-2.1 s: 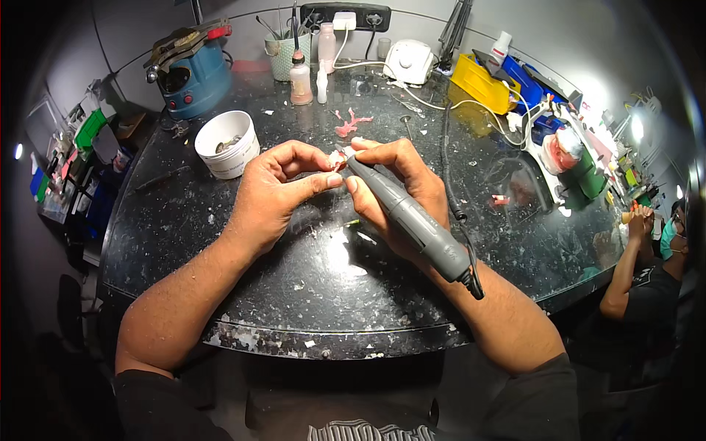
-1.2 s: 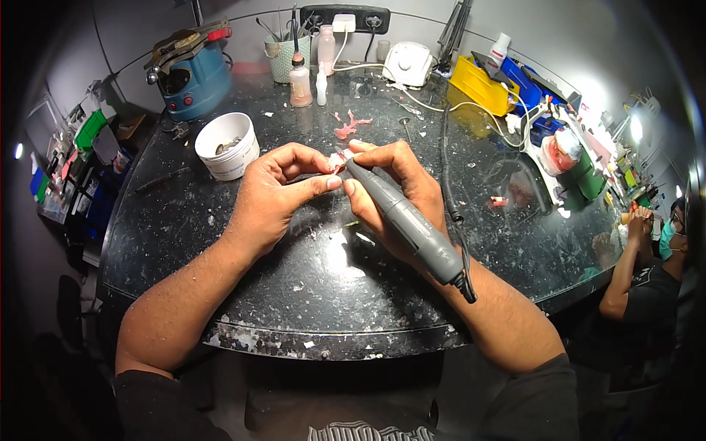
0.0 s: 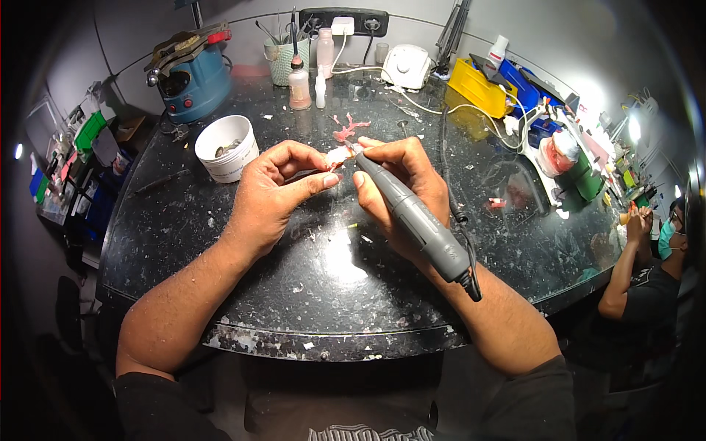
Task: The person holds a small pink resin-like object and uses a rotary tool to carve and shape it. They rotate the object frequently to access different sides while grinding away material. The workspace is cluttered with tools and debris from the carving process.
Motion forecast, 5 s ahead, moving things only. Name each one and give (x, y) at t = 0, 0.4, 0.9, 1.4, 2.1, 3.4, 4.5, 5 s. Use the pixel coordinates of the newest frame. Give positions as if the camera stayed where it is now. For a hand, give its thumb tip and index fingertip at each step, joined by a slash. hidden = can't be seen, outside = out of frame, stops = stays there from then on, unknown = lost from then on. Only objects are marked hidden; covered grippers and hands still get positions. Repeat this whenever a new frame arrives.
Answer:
pink denture with white teeth: (340, 155) (339, 155) (340, 158) (345, 150) (354, 169) (347, 160) stops
gray corded rotary tool: (415, 218) (417, 219) (412, 221) (413, 227) (427, 210) (442, 206) (440, 208) (437, 212)
left hand: (330, 180)/(323, 165) (331, 181)/(324, 165) (331, 184)/(325, 168) (344, 192)/(334, 128) (332, 171)/(333, 165) (328, 165)/(326, 162) stops
right hand: (357, 179)/(371, 155) (355, 180)/(371, 154) (352, 187)/(365, 160) (347, 184)/(361, 151) (368, 167)/(372, 143) (376, 167)/(382, 150) (372, 172)/(376, 150) (367, 175)/(373, 154)

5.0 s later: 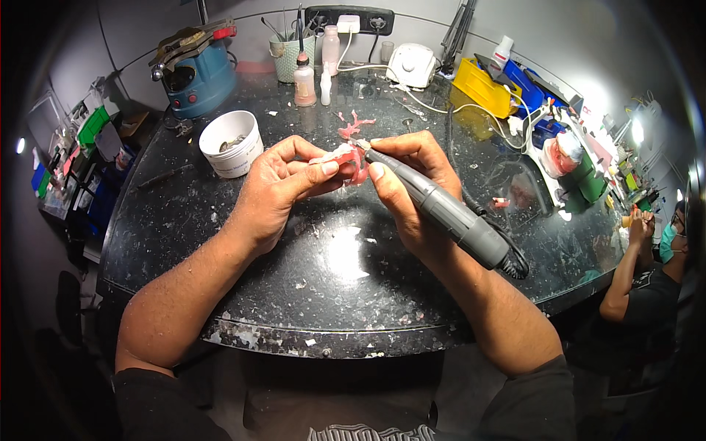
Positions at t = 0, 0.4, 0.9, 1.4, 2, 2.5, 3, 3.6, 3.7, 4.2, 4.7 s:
gray corded rotary tool: (441, 209) (436, 214) (434, 215) (430, 217) (427, 221) (426, 223) (419, 228) (414, 232) (422, 226) (413, 232) (418, 229)
right hand: (372, 171)/(378, 150) (365, 173)/(374, 152) (366, 175)/(375, 153) (364, 176)/(374, 155) (358, 181)/(369, 159) (358, 182)/(368, 159) (354, 191)/(364, 162) (350, 197)/(356, 165) (356, 191)/(365, 160) (350, 194)/(358, 162) (357, 190)/(365, 159)

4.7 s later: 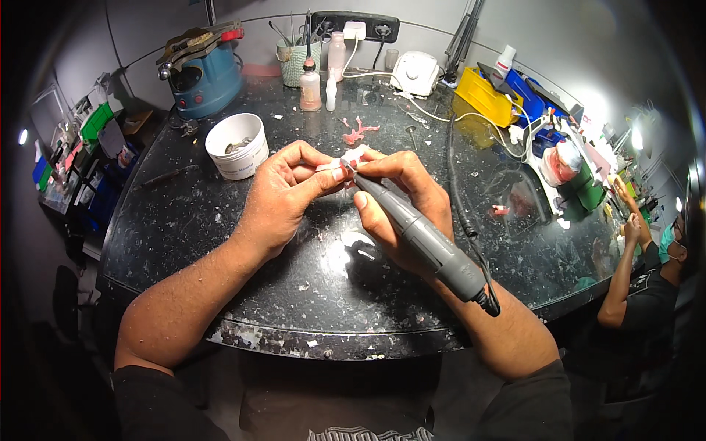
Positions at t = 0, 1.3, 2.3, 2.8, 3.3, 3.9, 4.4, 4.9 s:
gray corded rotary tool: (421, 235) (427, 233) (419, 239) (416, 241) (415, 244) (411, 247) (414, 248) (419, 247)
right hand: (363, 195)/(372, 165) (367, 195)/(372, 162) (359, 203)/(366, 166) (357, 204)/(365, 166) (358, 204)/(365, 169) stops

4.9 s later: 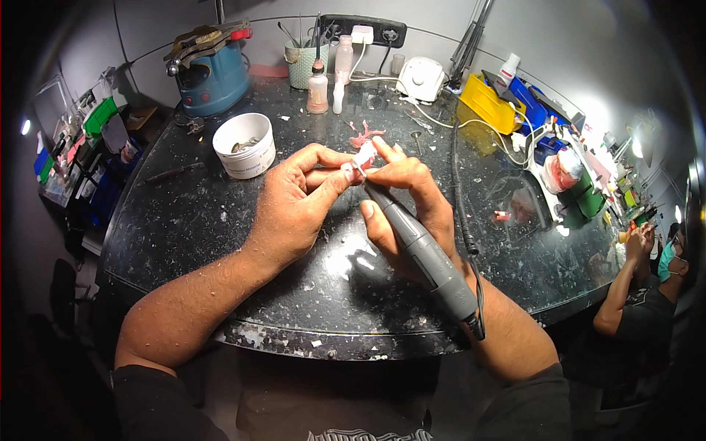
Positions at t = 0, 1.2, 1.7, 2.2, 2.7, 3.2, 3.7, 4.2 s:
gray corded rotary tool: (424, 249) (419, 251) (423, 251) (431, 248) (429, 245) (427, 245) (461, 196) (457, 204)
right hand: (367, 211)/(371, 176) (361, 217)/(369, 177) (363, 214)/(370, 177) (378, 202)/(380, 172) (375, 205)/(380, 171) (372, 206)/(377, 173) (398, 158)/(402, 141) (398, 161)/(405, 141)

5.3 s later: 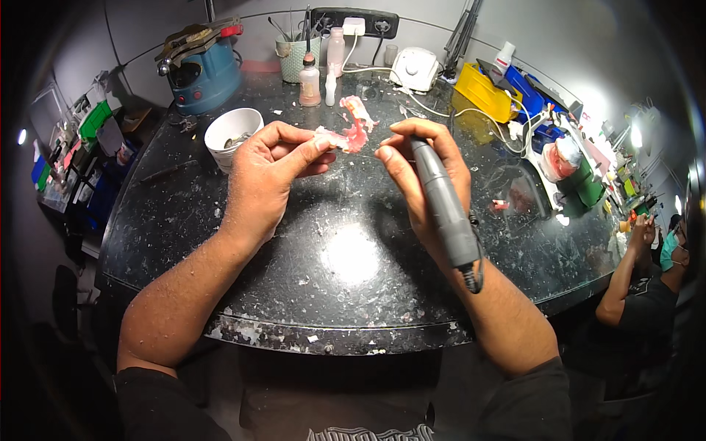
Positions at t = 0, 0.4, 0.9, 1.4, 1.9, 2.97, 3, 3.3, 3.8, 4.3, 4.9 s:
pink denture with white teeth: (352, 130) (354, 137) (353, 140) (355, 140) (354, 140) (352, 145) (351, 145) (359, 144) (357, 146) stops
gray corded rotary tool: (441, 198) (436, 209) (430, 214) (430, 214) (426, 215) (455, 192) (456, 192) (450, 192) (436, 202) (438, 204) (432, 209)
left hand: (321, 142)/(321, 139) (331, 149)/(323, 151) (331, 151)/(321, 152) (339, 162)/(328, 162) (338, 163)/(328, 163) (335, 157)/(342, 150) (336, 157)/(342, 151) (345, 162)/(340, 152) (353, 169)/(338, 155) (360, 176)/(342, 165) (351, 163)/(343, 157)
right hand: (382, 158)/(391, 131) (372, 172)/(383, 143) (366, 178)/(375, 151) (369, 176)/(378, 148) (364, 180)/(373, 153) (389, 149)/(409, 121) (389, 149)/(410, 121) (383, 154)/(406, 134) (366, 163)/(398, 145) (367, 165)/(400, 147) (374, 161)/(401, 149)

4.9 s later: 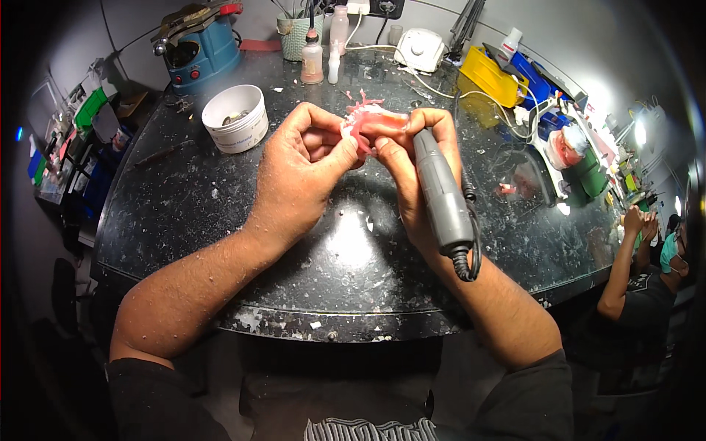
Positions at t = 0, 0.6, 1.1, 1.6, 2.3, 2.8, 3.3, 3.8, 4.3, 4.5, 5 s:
pink denture with white teeth: (366, 125) (369, 134) (376, 137) (364, 131) (369, 123) (349, 111) stops
gray corded rotary tool: (441, 189) (440, 186) (435, 181) (433, 177) (445, 176) (460, 185) (439, 195) (438, 196) (434, 201) (434, 200) (437, 196)
left hand: (356, 139)/(347, 133) (353, 139)/(350, 133) (369, 155)/(356, 144) (347, 134)/(345, 131) (353, 139)/(352, 121) (335, 124)/(333, 117) (337, 129)/(337, 116) (339, 131)/(338, 119) (335, 134)/(334, 124) stops
right hand: (382, 137)/(410, 125) (377, 136)/(415, 117) (379, 141)/(421, 117) (384, 136)/(421, 115) (396, 116)/(425, 102) (388, 139)/(398, 103) (370, 155)/(387, 129) (367, 157)/(384, 131) (366, 161)/(384, 133) (367, 162)/(385, 132) (372, 157)/(388, 128)

